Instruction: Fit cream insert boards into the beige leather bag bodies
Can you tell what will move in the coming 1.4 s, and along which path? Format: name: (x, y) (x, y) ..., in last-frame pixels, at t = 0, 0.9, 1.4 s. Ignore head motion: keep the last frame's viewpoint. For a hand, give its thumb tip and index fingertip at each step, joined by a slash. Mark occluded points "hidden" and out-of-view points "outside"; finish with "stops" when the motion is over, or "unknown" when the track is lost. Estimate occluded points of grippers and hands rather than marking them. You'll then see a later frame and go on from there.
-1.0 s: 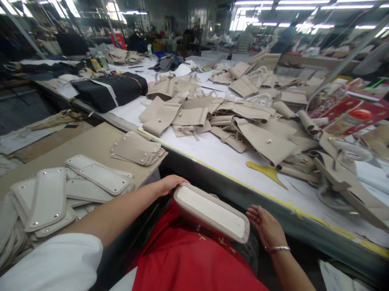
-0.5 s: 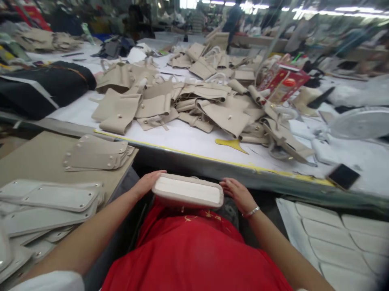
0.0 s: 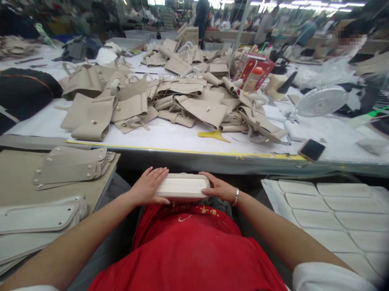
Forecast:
left hand: (168, 202)/(169, 171) (144, 176)/(149, 171) (152, 200)/(157, 174)
right hand: (204, 193)/(199, 174) (201, 176)/(196, 173) (196, 203)/(191, 174)

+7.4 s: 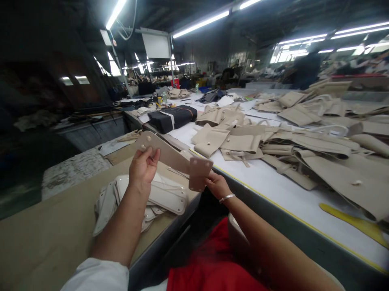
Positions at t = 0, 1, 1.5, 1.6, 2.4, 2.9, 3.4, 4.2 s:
studded beige base panel: (200, 173) (238, 189) (273, 265) (278, 268) (282, 251) (283, 252) (285, 255) (289, 256)
studded beige panel with cream backing: (163, 153) (156, 173) (154, 182) stops
right hand: (203, 179)/(199, 178) (263, 209)/(251, 198) outside outside outside outside outside outside

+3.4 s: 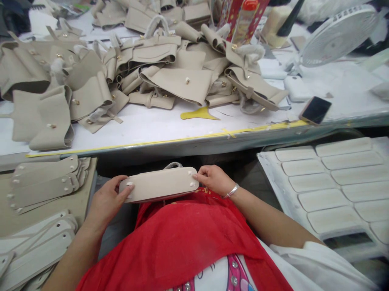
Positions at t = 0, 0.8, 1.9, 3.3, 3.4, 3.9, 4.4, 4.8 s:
beige leather bag body: (164, 200) hidden hidden (166, 199) (166, 200) (156, 198) (161, 198) (164, 172)
studded beige base panel: (159, 184) (158, 184) (159, 183) (153, 185) (154, 185) (149, 184) (147, 184) (150, 186)
left hand: (130, 185)/(125, 177) (194, 193)/(190, 169) (176, 189)/(168, 163) (117, 186)/(117, 193) (118, 186)/(118, 193) (117, 185)/(118, 193) (117, 184)/(118, 191) (115, 183)/(126, 186)
right hand: (194, 176)/(200, 182) (192, 176)/(200, 181) (190, 175)/(200, 181) (184, 178)/(197, 183) (184, 178)/(198, 182) (151, 195)/(148, 171) (166, 193)/(164, 168) (168, 190)/(168, 168)

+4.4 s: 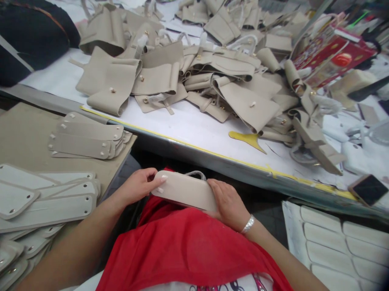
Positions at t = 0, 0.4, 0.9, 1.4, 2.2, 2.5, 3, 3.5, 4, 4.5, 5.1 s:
beige leather bag body: (187, 207) (200, 183) (189, 204) (185, 201) hidden hidden hidden (181, 204) (190, 208) (192, 205) (191, 208)
studded beige base panel: (190, 192) (200, 199) (192, 193) (192, 193) (191, 193) (190, 193) (190, 191) (187, 191) (191, 193) stops
left hand: (165, 179)/(159, 184) (191, 191)/(187, 192) (160, 178)/(155, 185) (159, 177)/(154, 183) (157, 178)/(152, 182) (157, 179)/(152, 183) (157, 179)/(151, 181) (158, 181)/(156, 175) (184, 209)/(188, 179) (186, 206)/(188, 179) (186, 192)/(188, 180)
right hand: (204, 209)/(208, 182) (206, 206)/(210, 183) (207, 205)/(209, 185) (183, 199)/(186, 179) (160, 194)/(165, 175) (159, 195)/(164, 175) (160, 195)/(165, 175) (196, 209)/(199, 181) (196, 212)/(199, 182) (198, 207)/(201, 183) (196, 204)/(201, 185)

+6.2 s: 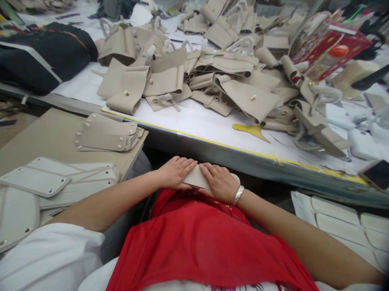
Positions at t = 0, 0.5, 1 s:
left hand: (193, 187)/(197, 163) (184, 186)/(192, 182) (192, 189)/(194, 175)
right hand: (198, 190)/(199, 166) (200, 193)/(194, 176) (201, 197)/(198, 178)

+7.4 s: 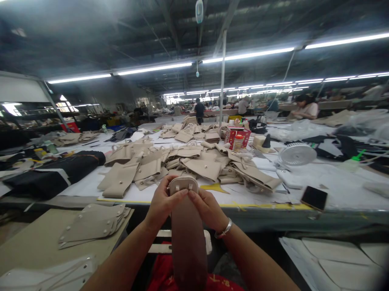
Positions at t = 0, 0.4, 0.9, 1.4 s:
beige leather bag body: (190, 234) (190, 224) (194, 220) (197, 224)
studded beige base panel: (188, 234) (189, 226) (195, 223) (196, 227)
left hand: (183, 190)/(176, 179) (186, 193)/(185, 195) (189, 189)/(187, 198) (192, 195)/(188, 204)
right hand: (190, 191)/(187, 199) (195, 186)/(189, 196) (193, 182)/(200, 188) (199, 184)/(209, 198)

